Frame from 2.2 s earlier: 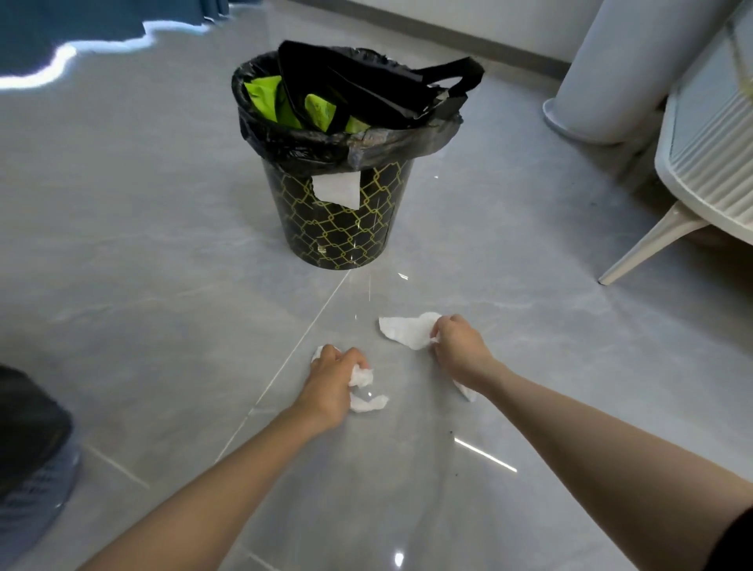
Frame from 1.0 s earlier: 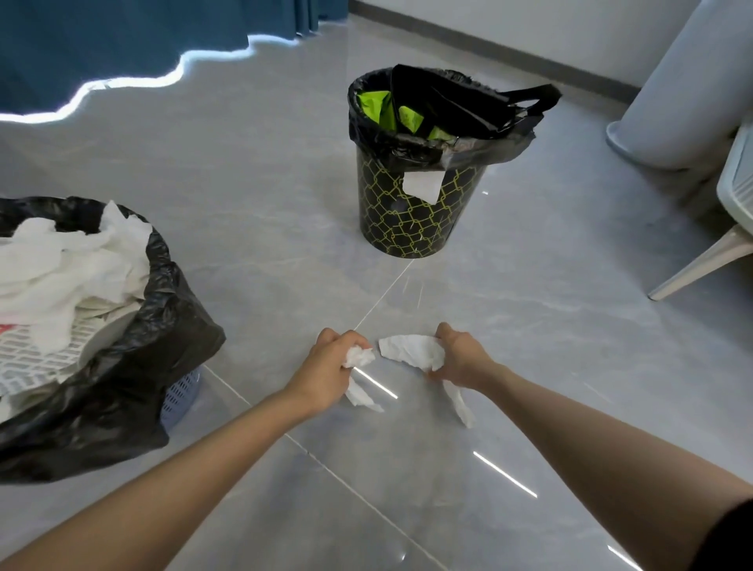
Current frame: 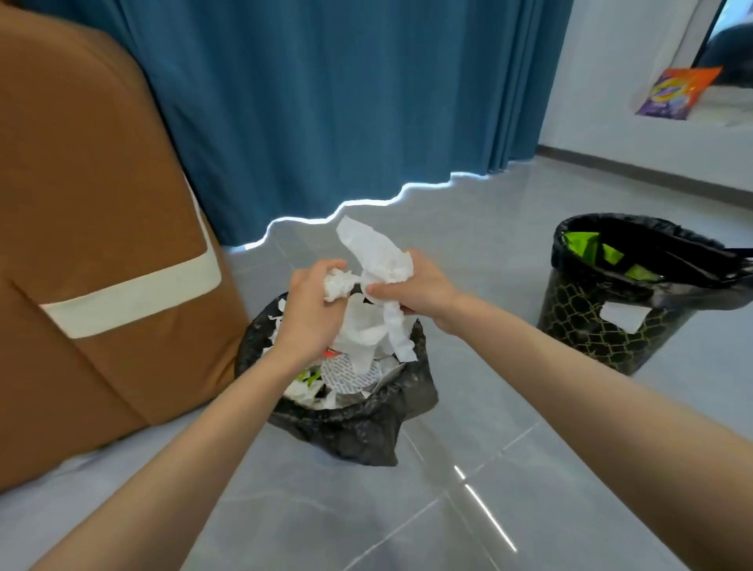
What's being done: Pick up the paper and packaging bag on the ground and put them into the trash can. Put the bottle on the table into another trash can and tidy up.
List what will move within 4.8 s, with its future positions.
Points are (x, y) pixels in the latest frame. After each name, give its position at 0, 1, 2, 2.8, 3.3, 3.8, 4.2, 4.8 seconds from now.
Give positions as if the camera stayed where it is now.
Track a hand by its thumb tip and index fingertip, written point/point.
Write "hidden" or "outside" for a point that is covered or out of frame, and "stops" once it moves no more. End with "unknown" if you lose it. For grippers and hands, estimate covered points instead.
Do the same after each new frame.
left hand: (346, 287)/(348, 261) (338, 344)/(315, 313) (344, 342)/(328, 319) (417, 267)/(414, 246) outside unknown
right hand: (361, 292)/(374, 279) (364, 346)/(360, 329) (382, 343)/(361, 334) (503, 280)/(486, 267) outside unknown

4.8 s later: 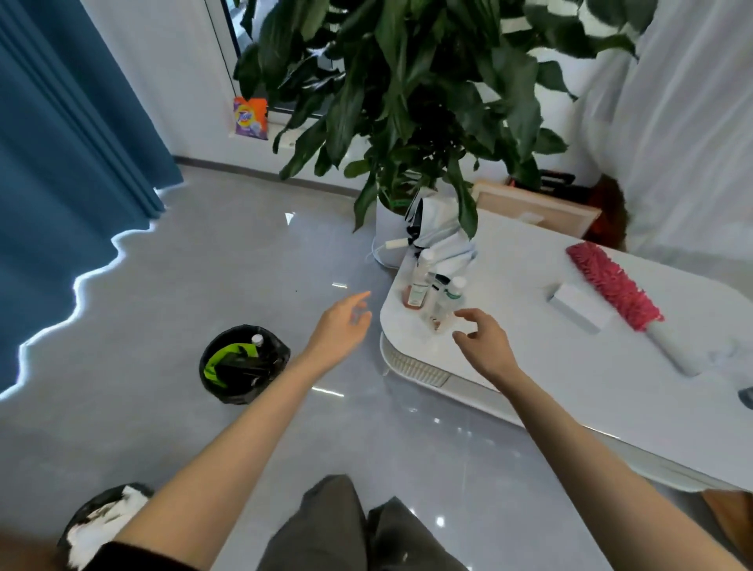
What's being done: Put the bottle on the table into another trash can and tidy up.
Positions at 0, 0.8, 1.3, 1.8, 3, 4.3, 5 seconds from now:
plastic bottle with brown tea: (419, 281) (422, 278) (421, 283) (358, 304) (203, 367) (221, 357) (222, 343)
empty clear plastic bottle: (445, 305) (445, 297) (448, 300) (415, 286) (233, 330) (214, 331) (238, 310)
left hand: (368, 313)/(368, 291) (420, 246)/(416, 233) (429, 262)/(430, 252) (371, 281)/(357, 271) (192, 359)/(171, 357) (214, 356)/(204, 350) (224, 334)/(207, 333)
right hand: (457, 333)/(454, 313) (455, 282)/(455, 270) (460, 280)/(460, 271) (428, 264)/(426, 257) (231, 318)/(225, 311) (200, 321)/(195, 316) (228, 288)/(229, 286)

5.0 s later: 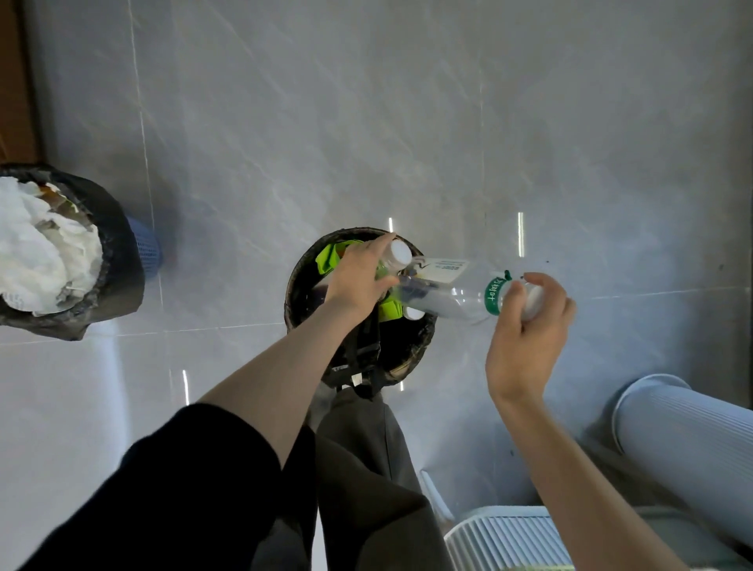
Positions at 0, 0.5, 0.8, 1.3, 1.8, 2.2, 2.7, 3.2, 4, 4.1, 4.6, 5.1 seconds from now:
black trash can with yellow pattern: (362, 312) (362, 312) (362, 312) (362, 312) (362, 312) (362, 312) (362, 312) (362, 312) (350, 307) (349, 306) (351, 299) (372, 300)
plastic bottle with brown tea: (379, 266) (353, 274) (349, 284) stops
empty clear plastic bottle: (461, 291) (444, 314) (436, 312) (365, 327) (380, 366) (389, 361) (373, 322) (376, 314) (566, 172) stops
left hand: (397, 275)/(390, 230) (385, 272)/(385, 240) (376, 309)/(397, 263) (386, 373)/(360, 304) (394, 358)/(401, 358) (324, 379)/(318, 351) (346, 357)/(346, 315) (343, 352)/(341, 305) (288, 314)/(278, 286) (285, 305)/(270, 276) (273, 301)/(280, 274) (277, 296)/(284, 267)
right hand: (521, 284)/(525, 272) (509, 290)/(513, 269) (508, 269)/(508, 249) (453, 277)/(467, 258) (416, 427)/(453, 379) (407, 364)/(452, 302) (402, 319)/(420, 280) (398, 310)/(424, 272) (414, 351)/(443, 335) (406, 356)/(433, 341) (393, 357)/(405, 336) (431, 373)/(448, 350)

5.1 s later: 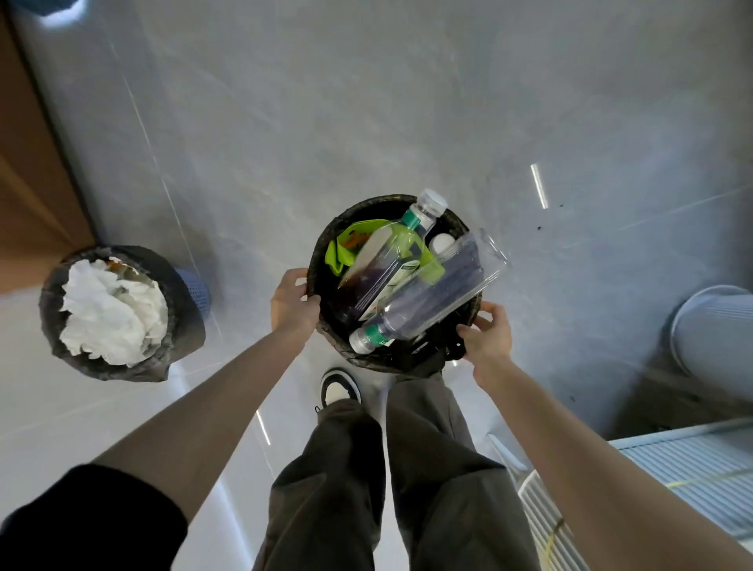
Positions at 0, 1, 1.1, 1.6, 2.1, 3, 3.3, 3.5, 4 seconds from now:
black trash can with yellow pattern: (395, 284) outside hidden hidden hidden outside outside outside outside
right hand: (463, 333)/(473, 309) outside outside unknown

